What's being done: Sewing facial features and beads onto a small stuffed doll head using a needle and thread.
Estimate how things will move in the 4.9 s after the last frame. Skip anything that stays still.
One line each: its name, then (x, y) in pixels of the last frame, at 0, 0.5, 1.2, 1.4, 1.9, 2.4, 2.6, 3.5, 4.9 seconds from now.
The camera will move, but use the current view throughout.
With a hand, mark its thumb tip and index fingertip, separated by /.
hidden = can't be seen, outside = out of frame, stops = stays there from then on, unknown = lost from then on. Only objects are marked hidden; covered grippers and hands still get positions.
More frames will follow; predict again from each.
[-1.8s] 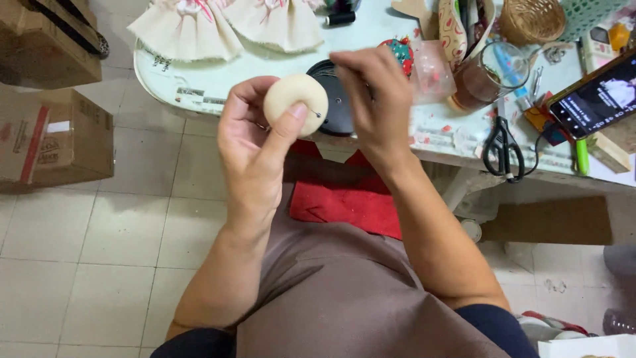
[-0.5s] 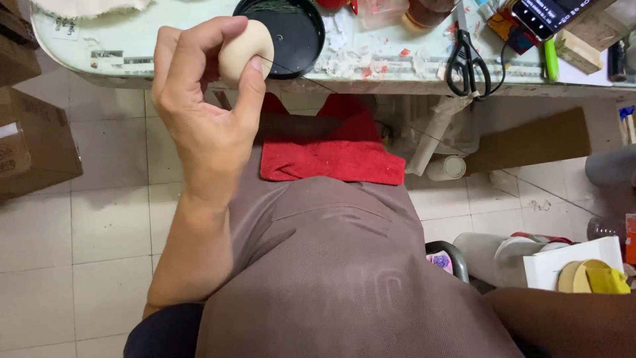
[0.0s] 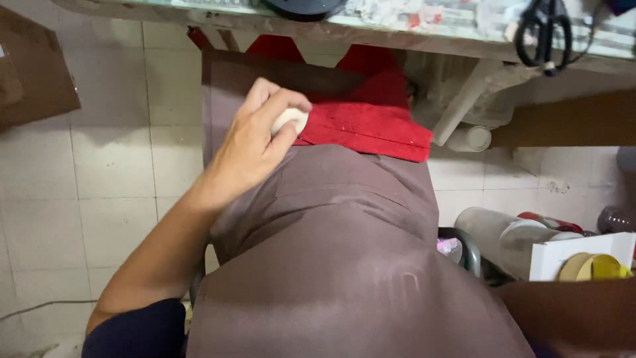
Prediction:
cream stuffed doll head: (289, 121) (287, 146) (309, 139) (363, 155) (382, 169) (384, 167) (387, 166) (377, 162) (367, 164)
sewing needle with dark thread: hidden hidden hidden hidden hidden (470, 148) (460, 149) hidden (453, 153)
small black bead: hidden hidden hidden hidden (427, 135) (424, 135) (428, 138) hidden (401, 128)
left hand: (290, 122)/(306, 104) (288, 128)/(301, 141) (319, 94)/(319, 76) (386, 107)/(385, 97) (422, 137)/(424, 129) (420, 142)/(423, 129) (425, 146)/(426, 135) (414, 128)/(412, 127) (398, 130)/(402, 119)

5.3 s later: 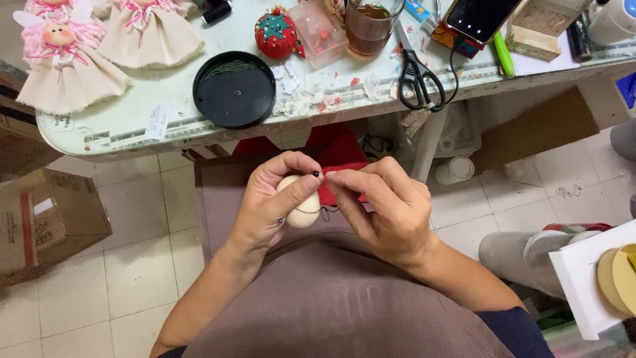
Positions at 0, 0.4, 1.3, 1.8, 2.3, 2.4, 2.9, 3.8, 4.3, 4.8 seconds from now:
cream stuffed doll head: (298, 202) (298, 201) (297, 200) (294, 204) (299, 204) (298, 204) (295, 201) (294, 200) (294, 199) (288, 193)
small black bead: (316, 173) (316, 173) (314, 173) (308, 183) (313, 185) (313, 184) (314, 183) (316, 181) (316, 182) (321, 177)
left hand: (316, 177)/(316, 166) (317, 177)/(316, 165) (315, 176)/(316, 165) (313, 192)/(307, 183) (313, 186)/(314, 173) (315, 186)/(314, 170) (318, 187)/(303, 168) (321, 185)/(308, 166) (321, 188)/(309, 169) (324, 185)/(302, 161)
right hand: (336, 176)/(331, 177) (333, 179)/(331, 177) (336, 177)/(337, 175) (343, 181)/(339, 181) (340, 190)/(338, 186) (341, 190)/(339, 188) (339, 186)/(339, 186) (337, 180)/(338, 182) (335, 181)/(338, 181) (330, 175)/(330, 159)

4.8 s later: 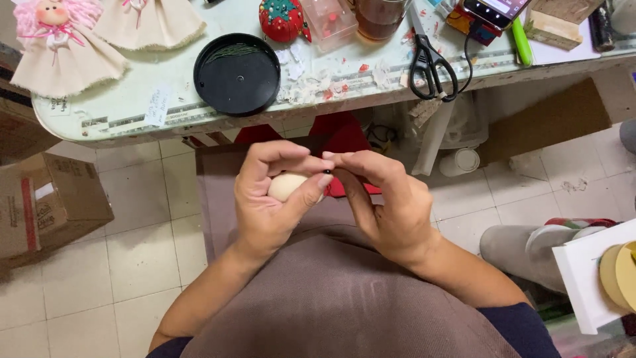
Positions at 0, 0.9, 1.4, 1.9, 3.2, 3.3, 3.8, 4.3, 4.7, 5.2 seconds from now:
cream stuffed doll head: (293, 188) (263, 155) (277, 158) (288, 152) (326, 162) (326, 163) (326, 171) (334, 163) (339, 167) (341, 167)
left hand: (331, 179)/(308, 155) (296, 137)/(287, 118) (279, 126)/(290, 104) (265, 114)/(283, 109) (311, 173)/(310, 168) (307, 173)/(309, 168) (285, 162)/(285, 157) (316, 166)/(308, 155) (325, 162)/(322, 154) (312, 161)/(324, 150)

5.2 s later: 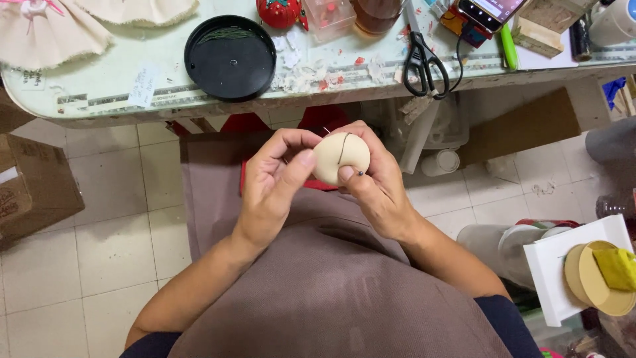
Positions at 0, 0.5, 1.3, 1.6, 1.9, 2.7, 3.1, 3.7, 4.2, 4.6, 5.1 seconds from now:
cream stuffed doll head: (341, 158) (337, 157) (334, 158) (328, 160) (332, 152) (326, 161) (328, 163) (326, 164) (327, 164) (326, 163) (316, 150)
sewing needle with dark thread: (326, 130) (326, 128) (326, 128) hidden hidden hidden (344, 170) (342, 168) (342, 169) (341, 167) hidden
left hand: (313, 150)/(324, 140) (319, 167)/(323, 138) (325, 171)/(322, 139) (316, 168)/(318, 144) (323, 167)/(325, 135) (330, 169)/(313, 144) (331, 172)/(313, 148) (332, 174)/(311, 148) (331, 173)/(311, 150) (332, 173)/(310, 150) (314, 163)/(294, 139)
right hand: (343, 164)/(327, 144) (341, 165)/(324, 139) (336, 166)/(322, 134) (333, 166)/(320, 136) (341, 160)/(328, 135) (372, 162)/(352, 157) (357, 176)/(374, 174) (355, 173)/(375, 193) (355, 179)/(378, 205) (353, 177)/(367, 197) (353, 171)/(344, 172)

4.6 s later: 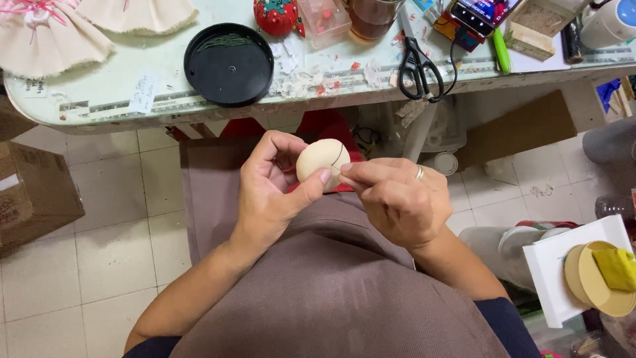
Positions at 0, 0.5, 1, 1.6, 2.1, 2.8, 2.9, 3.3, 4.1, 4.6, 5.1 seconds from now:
cream stuffed doll head: (323, 165) (313, 152) (331, 154) (316, 147) (316, 146) (344, 178) (344, 177) (344, 174) (339, 170) (338, 178) (338, 185)
sewing needle with dark thread: (337, 168) hidden hidden hidden hidden (339, 197) (341, 194) hidden hidden hidden hidden
small black bead: hidden hidden hidden hidden hidden hidden hidden hidden (346, 198) (331, 189) (330, 180)
left hand: (329, 174)/(307, 152) (311, 165)/(291, 141) (328, 169)/(313, 143) (315, 153)/(311, 130) (315, 151)/(314, 128) (341, 181)/(352, 157) (342, 181)/(350, 159) (340, 174)/(349, 156) (332, 172)/(345, 147) (328, 179)/(344, 153) (326, 180)/(347, 161)
right hand: (349, 178)/(363, 197) (348, 171)/(339, 172) (340, 163)/(352, 150) (443, 48)/(453, 38) (459, 39)/(455, 30) (371, 155)/(342, 140) (370, 156)/(348, 140) (360, 162)/(351, 156) (447, 60)/(447, 70) (484, 52)/(475, 56) (561, 54)/(553, 55)

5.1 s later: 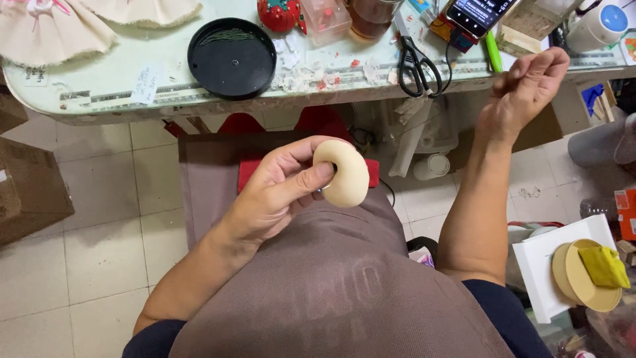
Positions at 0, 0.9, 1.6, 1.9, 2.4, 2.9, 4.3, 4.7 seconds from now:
cream stuffed doll head: (341, 173) (331, 151) (333, 141) (339, 137) (342, 134) (341, 139) (346, 145) (346, 161)
small black bead: (334, 168) hidden hidden hidden (337, 137) (331, 143) hidden hidden
left hand: (331, 168)/(349, 151) (326, 153)/(328, 129) (324, 145)/(325, 123) (328, 144)/(328, 130) (339, 154)/(329, 119) (328, 145)/(333, 117) (334, 150)/(338, 129) (336, 172)/(343, 162)
right hand: (548, 57)/(541, 58) (540, 56)/(537, 58) (337, 138)/(344, 145) (364, 117)/(359, 120) (363, 132)/(354, 126) (358, 138)/(340, 124) (358, 116)/(355, 121) (381, 121)/(367, 114)

